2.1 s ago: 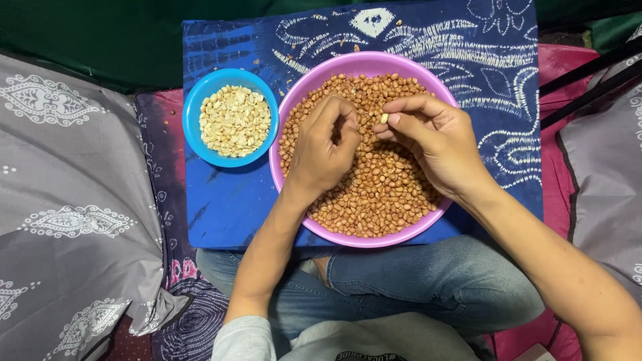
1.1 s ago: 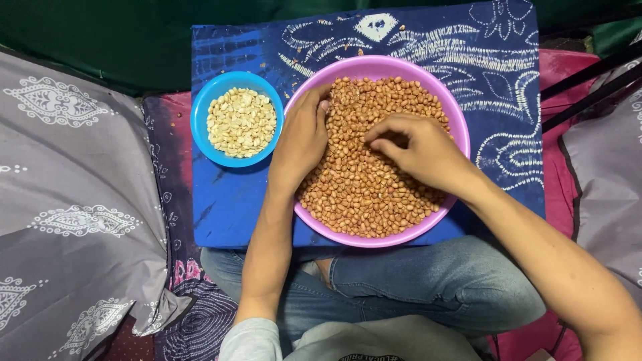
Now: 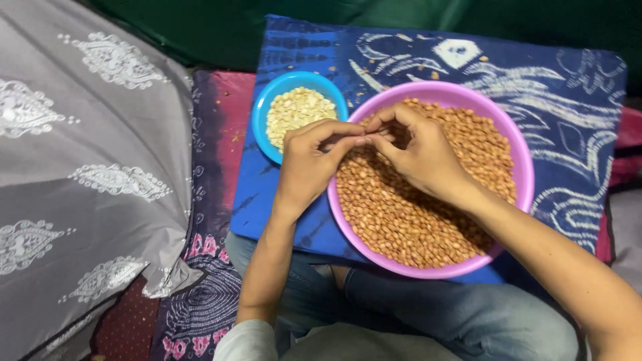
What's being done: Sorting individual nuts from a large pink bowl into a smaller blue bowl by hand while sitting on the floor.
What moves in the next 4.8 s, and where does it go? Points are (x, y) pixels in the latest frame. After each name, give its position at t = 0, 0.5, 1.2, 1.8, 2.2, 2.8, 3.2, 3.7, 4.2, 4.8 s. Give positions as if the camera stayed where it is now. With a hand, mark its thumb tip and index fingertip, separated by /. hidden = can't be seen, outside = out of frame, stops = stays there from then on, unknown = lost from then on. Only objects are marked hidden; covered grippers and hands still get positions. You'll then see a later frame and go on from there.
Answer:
pale peeled peanut: (365, 134) (298, 113) hidden hidden hidden hidden hidden hidden hidden hidden
left hand: (362, 140)/(363, 131) (280, 115)/(295, 107) (367, 147)/(369, 107) (390, 153)/(401, 119) (418, 173)/(425, 137) (394, 153)/(390, 125) (432, 142)/(428, 143) (429, 160)/(443, 157) (420, 155)/(435, 149) (419, 165)/(433, 145)
right hand: (370, 142)/(371, 127) (316, 120)/(305, 113) (413, 116)/(393, 107) (427, 151)/(394, 139) (466, 172)/(433, 145) (476, 180)/(471, 140) (452, 171)/(444, 138) (458, 193)/(446, 163) (474, 178)/(456, 161) (458, 183)/(444, 150)

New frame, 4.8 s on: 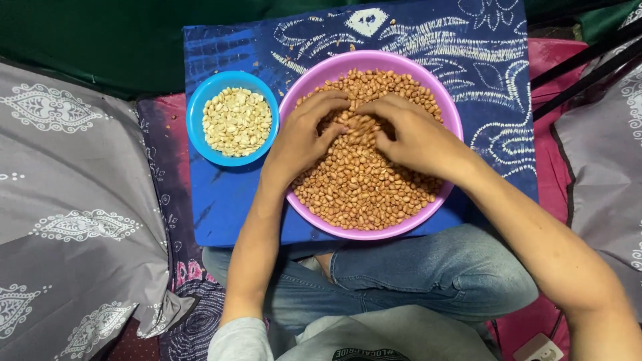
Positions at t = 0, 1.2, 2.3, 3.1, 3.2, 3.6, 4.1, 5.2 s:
left hand: (345, 130)/(350, 106) (330, 98)/(329, 76) (337, 101)/(347, 82) (328, 133)/(333, 117) (329, 144)/(338, 127) (347, 138)/(351, 125) (353, 126)/(350, 101) (329, 109)/(342, 97)
right hand: (383, 136)/(364, 109) (407, 111)/(387, 94) (399, 110)/(372, 78) (387, 133)/(367, 125) (377, 133)/(354, 121) (363, 143)/(351, 100) (361, 131)/(360, 90) (396, 119)/(374, 100)

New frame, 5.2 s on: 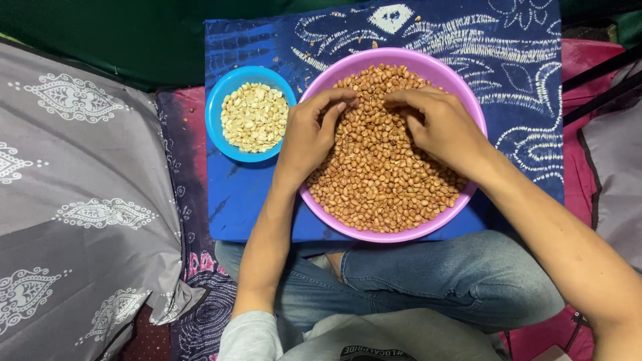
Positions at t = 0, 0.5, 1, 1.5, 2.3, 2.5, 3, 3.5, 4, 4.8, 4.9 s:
brown-skinned peanut: hidden hidden hidden hidden (383, 119) (383, 117) (382, 118) (379, 119) (379, 121) (369, 116) (368, 117)
left hand: (342, 105)/(356, 94) (361, 110)/(374, 79) (346, 99)/(343, 72) (360, 126)/(365, 87) (376, 119)/(375, 93) (373, 114)/(373, 92) (376, 121)/(381, 102) (375, 118)/(385, 108) (378, 123)/(384, 117) (368, 115)/(363, 101) (367, 115)/(361, 101)
right hand: (410, 118)/(388, 98) (412, 117)/(392, 89) (403, 133)/(377, 106) (411, 115)/(401, 72) (385, 129)/(386, 63) (389, 127)/(385, 63) (389, 126)/(387, 62) (387, 128)/(393, 60) (380, 127)/(388, 69) (379, 122)/(389, 58) (379, 122)/(388, 60)

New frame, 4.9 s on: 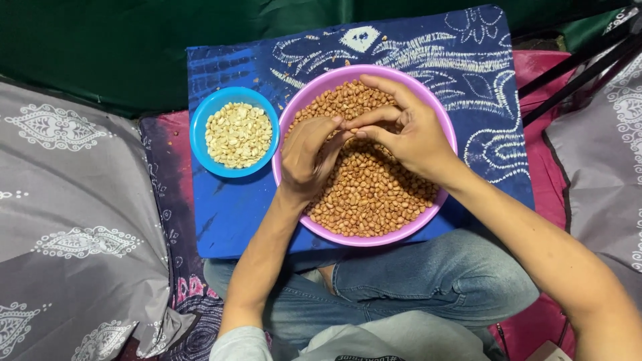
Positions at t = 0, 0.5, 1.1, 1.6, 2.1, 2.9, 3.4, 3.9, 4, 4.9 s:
left hand: (347, 128)/(340, 115) (349, 131)/(345, 123) (346, 136)/(331, 115) (343, 143)/(326, 119) (346, 149)/(327, 132) (345, 146)/(332, 119) (347, 147)/(336, 120) (349, 147)/(342, 126) (346, 144)/(341, 123) (343, 141)/(339, 132)
right hand: (359, 134)/(362, 76) (360, 138)/(360, 95) (365, 135)/(372, 75) (361, 147)/(364, 86) (362, 145)/(374, 78) (363, 142)/(378, 80) (368, 137)/(372, 98) (365, 136)/(367, 95) (368, 134)/(371, 95) (359, 149)/(358, 127)

